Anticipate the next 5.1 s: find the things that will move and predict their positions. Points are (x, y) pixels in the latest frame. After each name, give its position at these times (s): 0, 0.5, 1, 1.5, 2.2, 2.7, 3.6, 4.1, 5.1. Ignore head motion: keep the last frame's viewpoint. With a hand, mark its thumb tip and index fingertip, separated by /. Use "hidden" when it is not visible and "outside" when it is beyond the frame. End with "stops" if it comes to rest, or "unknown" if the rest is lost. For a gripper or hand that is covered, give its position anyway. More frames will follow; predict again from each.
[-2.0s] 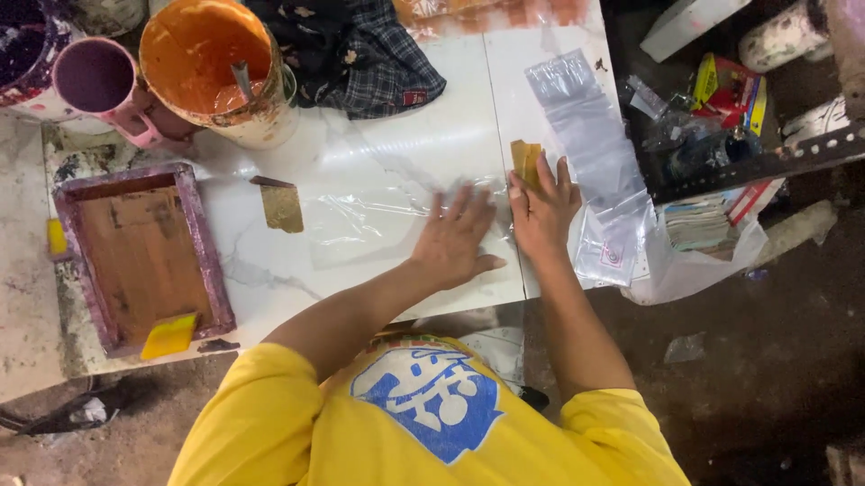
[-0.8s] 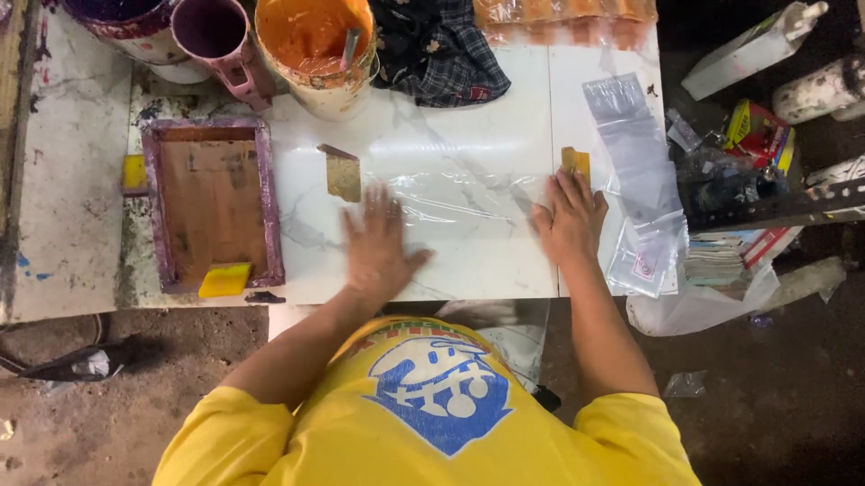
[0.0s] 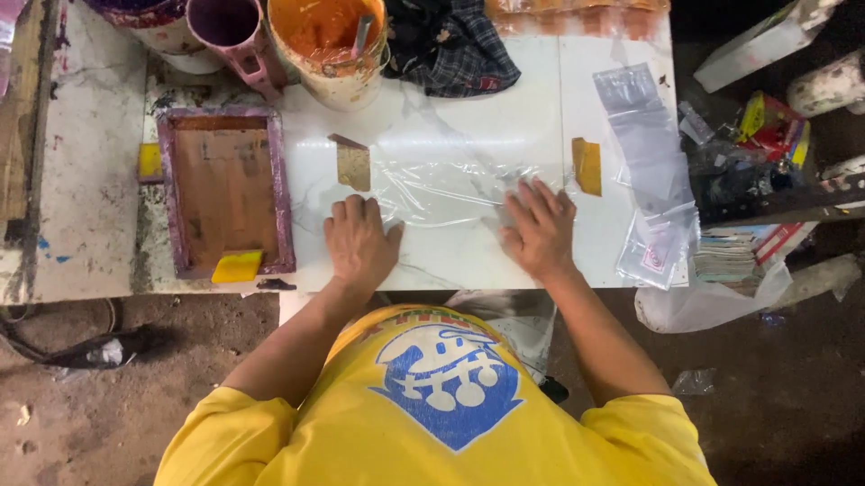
clear plastic bag: (456, 197) (464, 200) (462, 188) (466, 192) stops
left hand: (399, 229)/(375, 209) (398, 213)/(389, 213) (401, 207)/(397, 209) (380, 193)/(377, 191) (375, 209)/(374, 200) (374, 209)/(373, 201) (376, 213)/(367, 200) (372, 217)/(364, 202) (366, 214)/(340, 189)
right hand: (501, 229)/(506, 197) (511, 218)/(521, 190) (518, 210)/(530, 190) (539, 204)/(553, 190) (559, 218)/(576, 208) (565, 212)/(569, 216) (573, 210)/(581, 201) (578, 211)/(584, 202) (584, 214)/(592, 209)

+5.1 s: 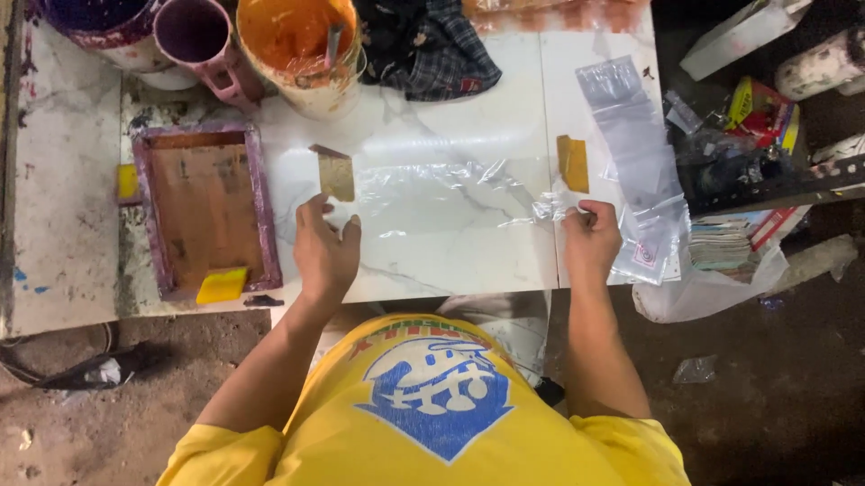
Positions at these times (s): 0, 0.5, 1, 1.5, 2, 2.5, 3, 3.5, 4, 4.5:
left hand: (352, 224)/(324, 200) (462, 257)/(448, 203) (414, 241)/(373, 195) (414, 253)/(388, 208) (411, 248)/(384, 206) (412, 253)/(388, 209) (409, 249)/(375, 203) (411, 250)/(382, 203) (410, 248)/(380, 204) (168, 256)/(130, 236)
right hand: (573, 213)/(581, 207) (570, 175)/(570, 141) (566, 193)/(573, 166) (530, 216)/(549, 185) (524, 210)/(548, 185) (531, 213)/(549, 190) (519, 214)/(546, 187) (518, 217)/(544, 187) (491, 225)/(512, 194) (334, 273)/(325, 248)

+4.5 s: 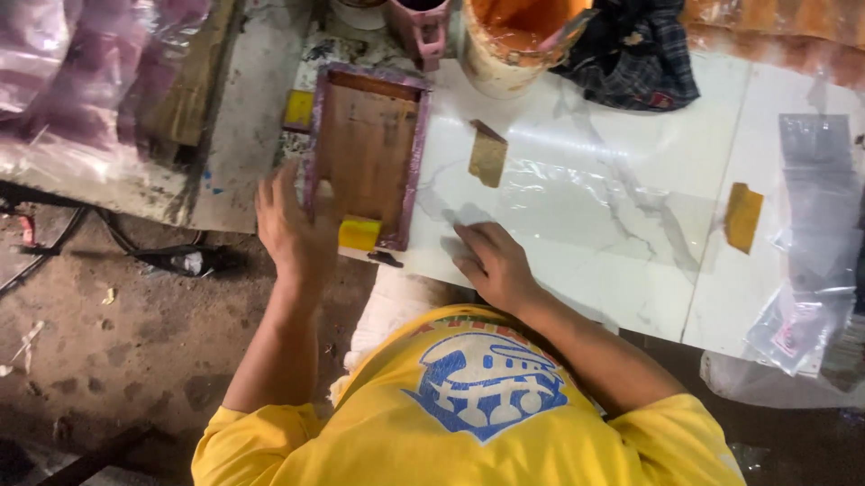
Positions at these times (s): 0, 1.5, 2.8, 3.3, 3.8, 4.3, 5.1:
purple screen printing frame: (365, 159) (613, 216) (701, 220) (714, 227) (713, 226) (667, 219) (719, 228)
yellow squeegee: (358, 234) (589, 295) (684, 297) (698, 304) (697, 303) (651, 298) (707, 304)
left hand: (320, 193)/(296, 164) (536, 240)/(537, 220) (626, 251)/(626, 230) (638, 262)/(637, 239) (638, 263)/(635, 240) (593, 250)/(590, 234) (647, 260)/(641, 240)
right hand: (457, 255)/(456, 227) (657, 291)/(656, 260) (769, 301)/(747, 265) (782, 301)/(762, 272) (777, 299)/(761, 268) (716, 292)/(714, 262) (784, 297)/(766, 270)

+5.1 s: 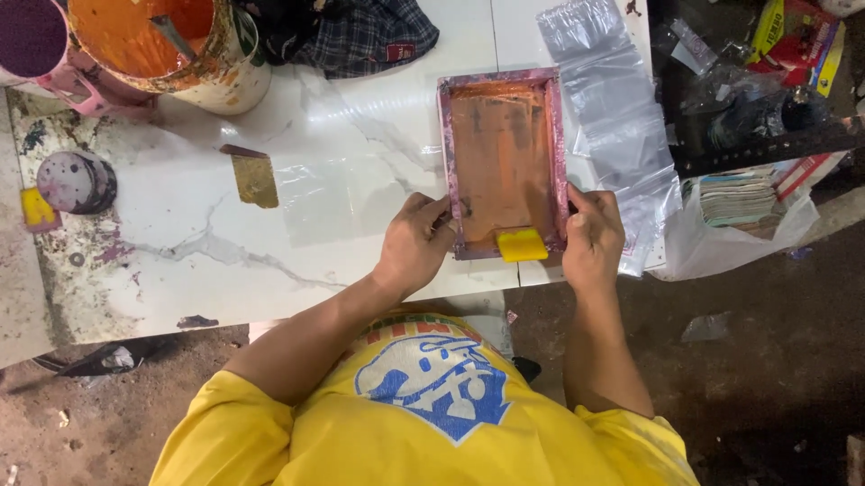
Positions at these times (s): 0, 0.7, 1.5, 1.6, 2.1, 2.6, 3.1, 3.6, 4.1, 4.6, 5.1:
purple screen printing frame: (504, 165) (499, 166) (516, 163) (510, 164) (500, 166) (503, 164) (508, 162) (454, 176) (491, 166) stops
yellow squeegee: (522, 244) (518, 247) (530, 246) (526, 247) (517, 247) (520, 246) (524, 245) (473, 257) (506, 246) stops
left hand: (453, 222)/(447, 201) (450, 224)/(444, 203) (460, 223)/(457, 198) (458, 225)/(455, 200) (450, 228)/(445, 204) (452, 226)/(448, 202) (454, 227)/(452, 202) (402, 236)/(400, 214) (438, 226)/(434, 203) stops
right hand: (581, 213)/(570, 186) (573, 216)/(565, 190) (585, 218)/(580, 192) (580, 218)/(576, 192) (571, 218)/(565, 192) (574, 219)/(570, 191) (579, 217)/(574, 191) (523, 227)/(520, 196) (558, 217)/(554, 190) stops

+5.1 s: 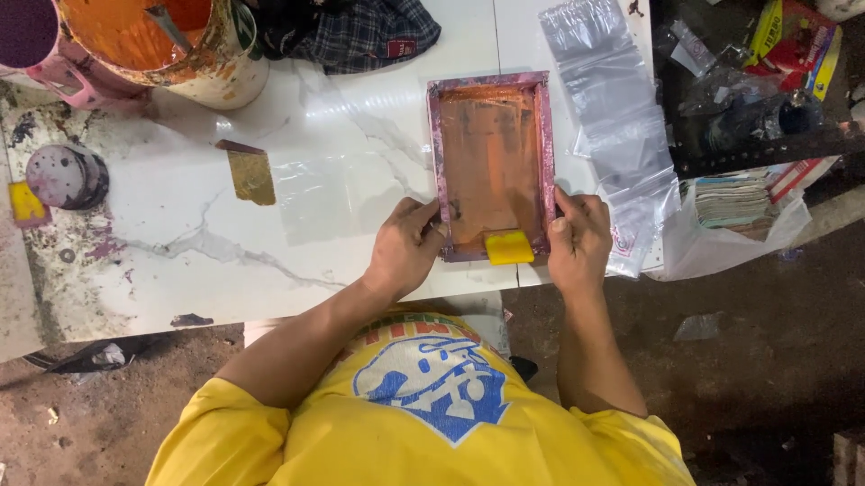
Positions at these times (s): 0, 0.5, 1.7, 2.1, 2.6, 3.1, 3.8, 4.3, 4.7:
left hand: (442, 228)/(438, 203) (441, 230)/(438, 204) (440, 232)/(437, 205) (441, 230)/(436, 205) (449, 234)/(438, 204) (405, 229)/(398, 203) outside (390, 275)/(404, 277) (453, 220)/(446, 171)
right hand: (559, 216)/(556, 189) (560, 218)/(556, 190) (553, 216)/(552, 190) (550, 213)/(551, 189) (546, 209)/(552, 188) (602, 229)/(593, 192) (591, 226)/(597, 194) (504, 254)/(514, 222) (490, 253)/(491, 240)

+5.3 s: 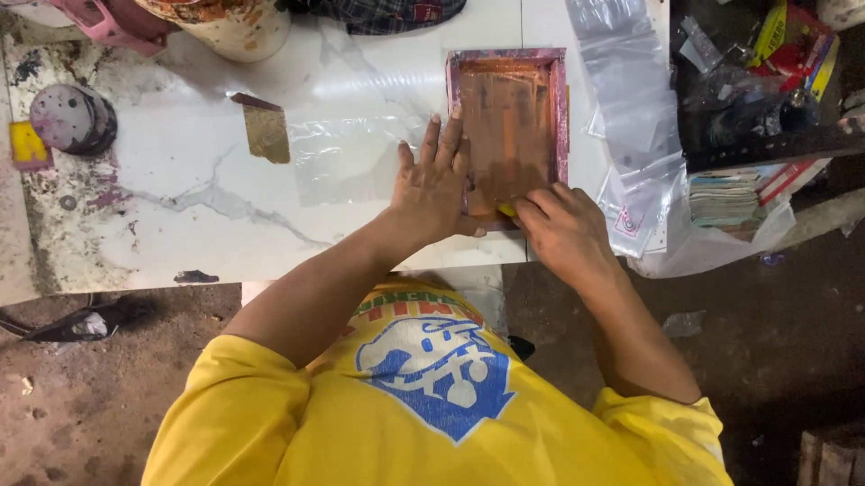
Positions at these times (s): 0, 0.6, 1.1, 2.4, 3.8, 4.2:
yellow squeegee: (512, 209) (530, 141) (511, 95) (518, 185) (513, 212) (532, 116)
right hand: (523, 220)/(522, 212) (530, 150)/(539, 148) (514, 101)/(517, 93) (523, 196)/(530, 196) (520, 208)/(523, 209) (533, 131)/(541, 120)

